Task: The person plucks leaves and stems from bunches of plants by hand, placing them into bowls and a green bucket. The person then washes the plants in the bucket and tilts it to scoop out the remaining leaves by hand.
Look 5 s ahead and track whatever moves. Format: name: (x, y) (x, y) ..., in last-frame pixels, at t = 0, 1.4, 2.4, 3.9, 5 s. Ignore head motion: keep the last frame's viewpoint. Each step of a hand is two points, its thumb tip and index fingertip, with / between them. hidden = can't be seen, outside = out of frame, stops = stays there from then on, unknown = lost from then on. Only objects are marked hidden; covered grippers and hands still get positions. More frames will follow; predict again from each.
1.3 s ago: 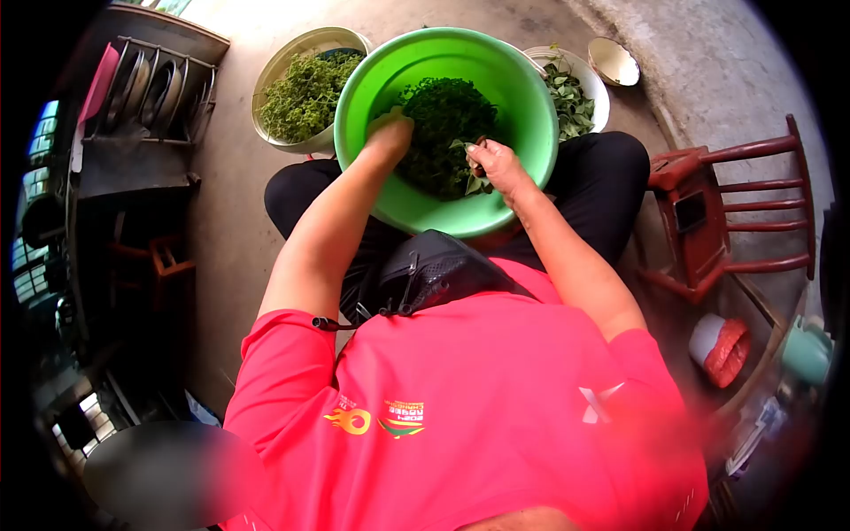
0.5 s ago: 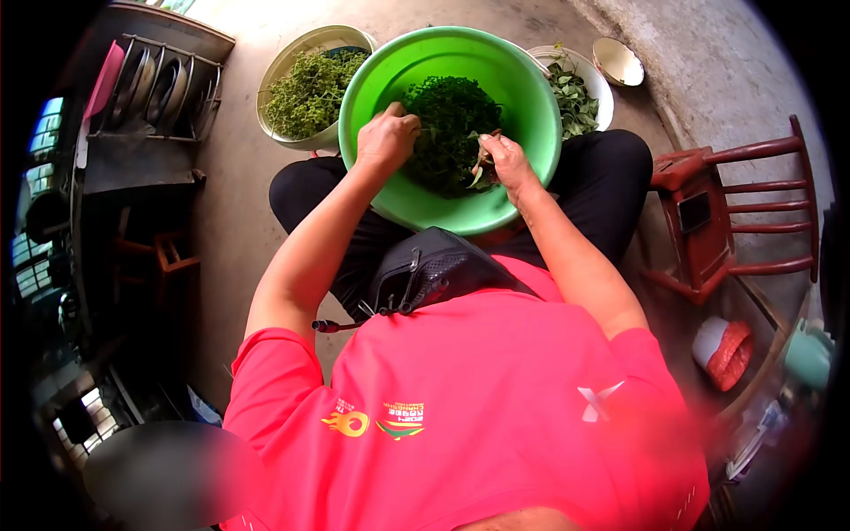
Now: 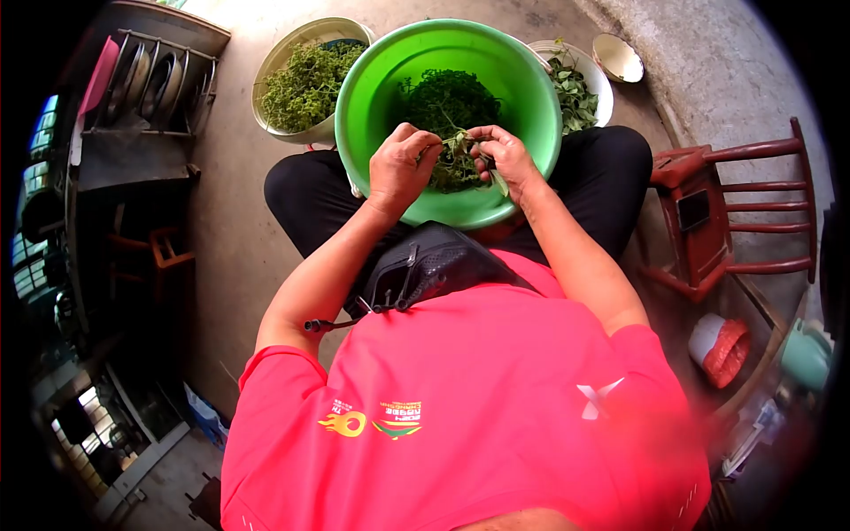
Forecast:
handful of plucked green leaves: (489, 166) (490, 155) (488, 155) (499, 166) (471, 138)
small sprig of green berries: (453, 162) (438, 142) (288, 55) (290, 45) (290, 45)
large bunch of green berry stems: (449, 106) (449, 106) (449, 106) (465, 103) (429, 152)
left hand: (437, 148)/(436, 143) (401, 135)/(400, 131) (339, 73)/(337, 60) (421, 151)/(431, 136) (408, 185)/(417, 177)
right hand: (480, 146)/(470, 137) (490, 135)/(488, 137) (490, 134)/(489, 138) (502, 139)/(496, 140) (454, 141)/(460, 128)

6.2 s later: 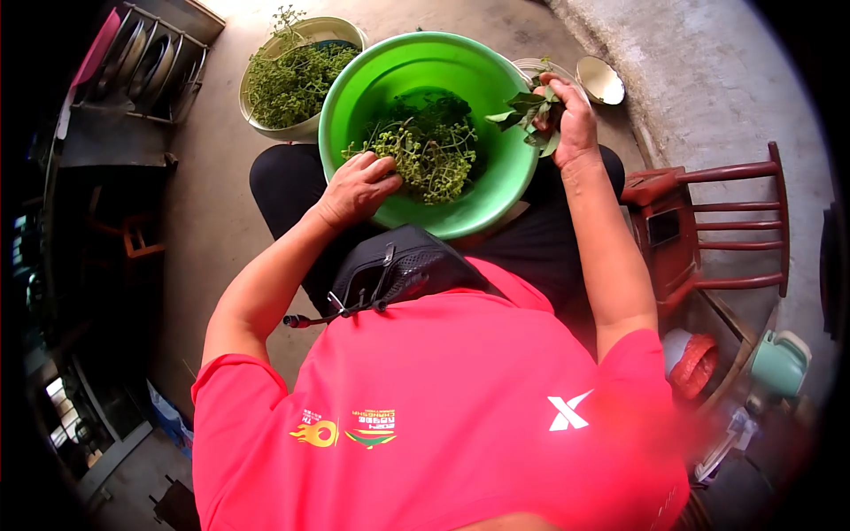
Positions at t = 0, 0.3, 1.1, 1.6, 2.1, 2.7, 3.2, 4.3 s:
handful of plucked green leaves: (531, 114) (591, 75) hidden hidden hidden hidden hidden hidden
large bunch of green berry stems: (420, 159) (422, 156) (411, 160) (416, 163) (416, 166) (412, 163) (414, 159) (343, 86)
handful of plucked green leaves: hidden hidden hidden (446, 124) hidden hidden (457, 138) (508, 128)
left hand: (386, 188)/(394, 182) (386, 189)/(394, 182) (383, 193)/(395, 184) (385, 194)/(396, 185) (386, 199)/(397, 189) (385, 193)/(397, 185) (382, 182)/(392, 178) (306, 135)/(295, 118)
right hand: (555, 84)/(543, 77) (606, 54)/(606, 54) (412, 131)/(417, 125) (445, 114)/(435, 115) (403, 127)/(429, 129) (421, 128)/(429, 140) (452, 124)/(457, 132) (518, 123)/(518, 124)

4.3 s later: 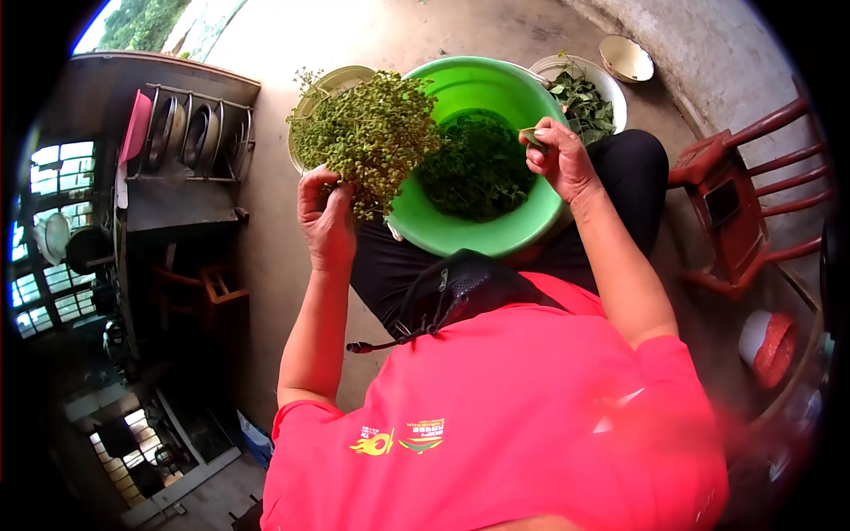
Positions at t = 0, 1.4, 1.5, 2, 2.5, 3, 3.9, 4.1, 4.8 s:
large bunch of green berry stems: (368, 137) (374, 146) (380, 148) (402, 176) (396, 173) (399, 175) (400, 170) (401, 170) (423, 174)
handful of plucked green leaves: (534, 138) hidden hidden hidden (498, 144) hidden hidden hidden hidden
left hand: (347, 187)/(332, 176) (341, 186)/(334, 174) (340, 186)/(336, 172) (351, 189)/(355, 171) (348, 190)/(352, 172) (346, 195)/(353, 175) (351, 192)/(362, 167) (352, 192)/(364, 168) (383, 189)/(385, 164)
right hand: (542, 130)/(542, 131) (430, 160)/(431, 161) (442, 155)/(448, 150) (423, 133)/(427, 126) (498, 136)/(491, 133) (454, 153)/(448, 150) (451, 177)/(445, 153) (445, 181)/(436, 163) (461, 176)/(470, 182)

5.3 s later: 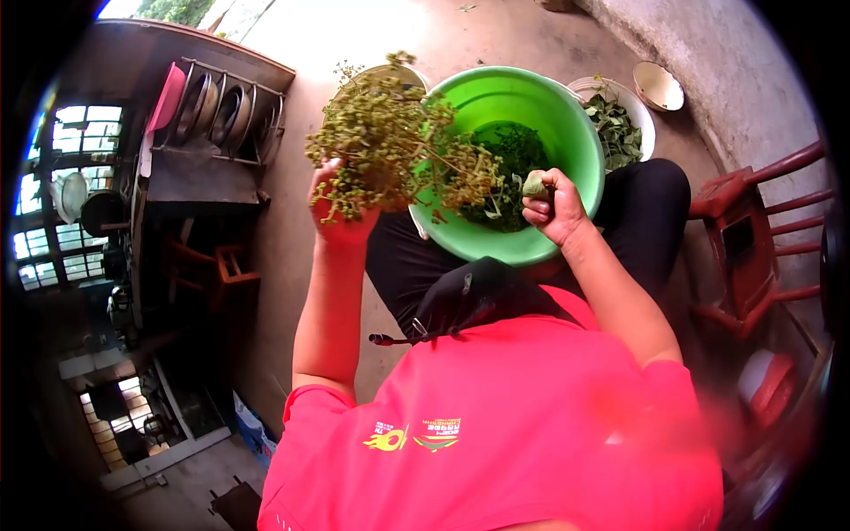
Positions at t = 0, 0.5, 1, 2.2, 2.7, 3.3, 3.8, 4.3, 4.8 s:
large bunch of green berry stems: (388, 146) (263, 82) (263, 61) (386, 125) (379, 122) stops
handful of plucked green leaves: (537, 187) (537, 193) (516, 185) (527, 205) (531, 203) (531, 203) (531, 201) (520, 198) (531, 199)
left hand: (332, 183)/(344, 149) (199, 121)/(216, 89) (193, 107)/(203, 76) (422, 143)/(414, 142) (412, 151)/(410, 133) (354, 149)/(355, 146) (494, 176)/(491, 158) (503, 189)/(502, 183) (500, 172)/(494, 164)
right hand: (540, 174)/(545, 185) (542, 179)/(544, 190) (519, 166)/(529, 183) (529, 188)/(529, 198) (532, 186)/(533, 196) (534, 184)/(534, 195) (537, 184)/(534, 193) (527, 182)/(523, 191) (526, 185)/(530, 198)

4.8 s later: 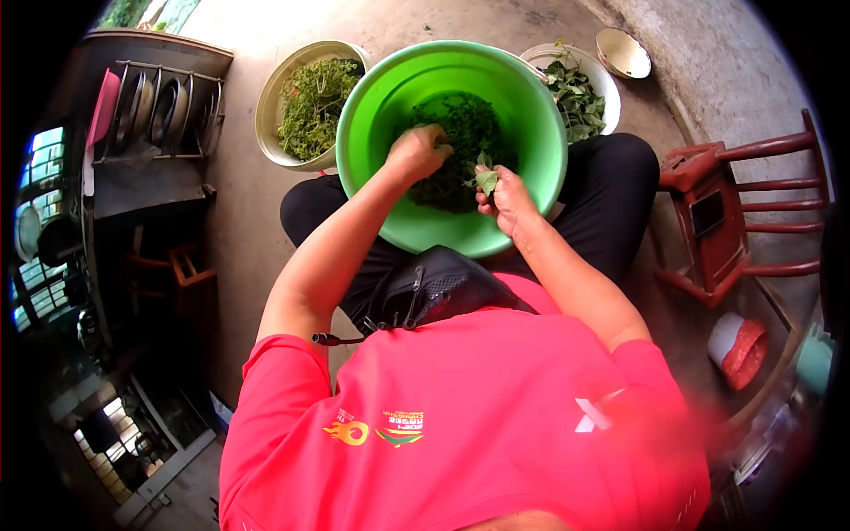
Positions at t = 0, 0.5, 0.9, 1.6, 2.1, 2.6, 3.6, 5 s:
handful of plucked green leaves: (483, 179) (487, 189) (495, 178) (537, 151) (516, 143) (523, 187) (502, 182) (489, 158)
tangled bunch of leafy berry stems: (453, 146) (460, 151) (455, 142) (462, 165) (453, 167) (449, 171) (459, 136) (439, 183)
left hand: (448, 150)/(441, 141) (451, 167)/(454, 139) (441, 148)/(434, 134) (448, 202)/(455, 188) (443, 203)/(448, 190) (462, 216)/(457, 184) (439, 127)/(433, 117) (432, 232)/(442, 217)
right hand: (478, 165)/(482, 178) (480, 176)/(483, 186) (488, 163)/(487, 170) (524, 122)/(523, 117) (509, 148)/(513, 136) (507, 156)/(514, 167) (488, 180)/(493, 185) (483, 171)/(486, 164)

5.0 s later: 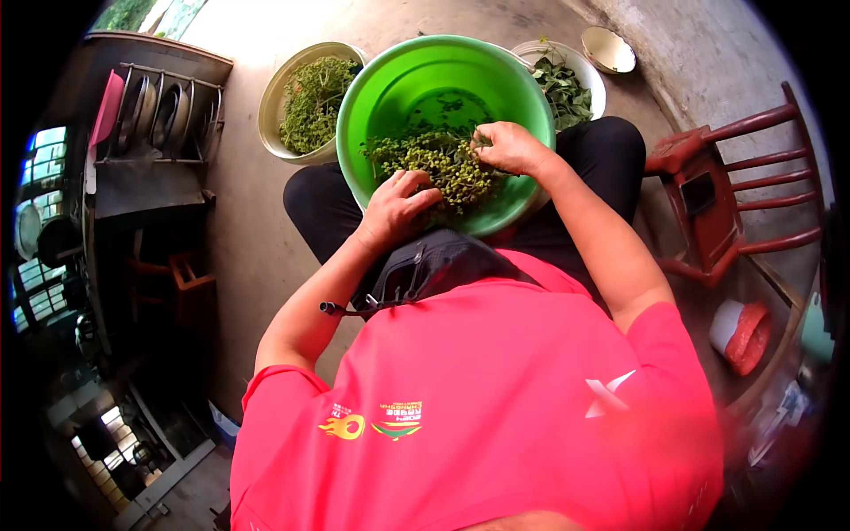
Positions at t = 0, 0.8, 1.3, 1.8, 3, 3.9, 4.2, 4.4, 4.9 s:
handful of plucked green leaves: (482, 142) (498, 142) (507, 139) (534, 167) (557, 157) (553, 121) (526, 142) (510, 144) (509, 154)
tangled bunch of leafy berry stems: (436, 166) (419, 173) (420, 183) hidden (420, 183) (419, 173) (379, 152) stops
berry sprig with broad leaves: hidden hidden hidden (489, 166) (502, 159) (496, 102) (468, 134) (478, 150) (479, 152)
right hand: (476, 154)/(479, 149) (485, 125)/(471, 131) (492, 141)/(498, 134) (526, 164)/(523, 156) (552, 144)/(544, 142) (552, 105)/(541, 97) (518, 132)/(516, 118) (500, 147)/(497, 135) (511, 141)/(495, 136)

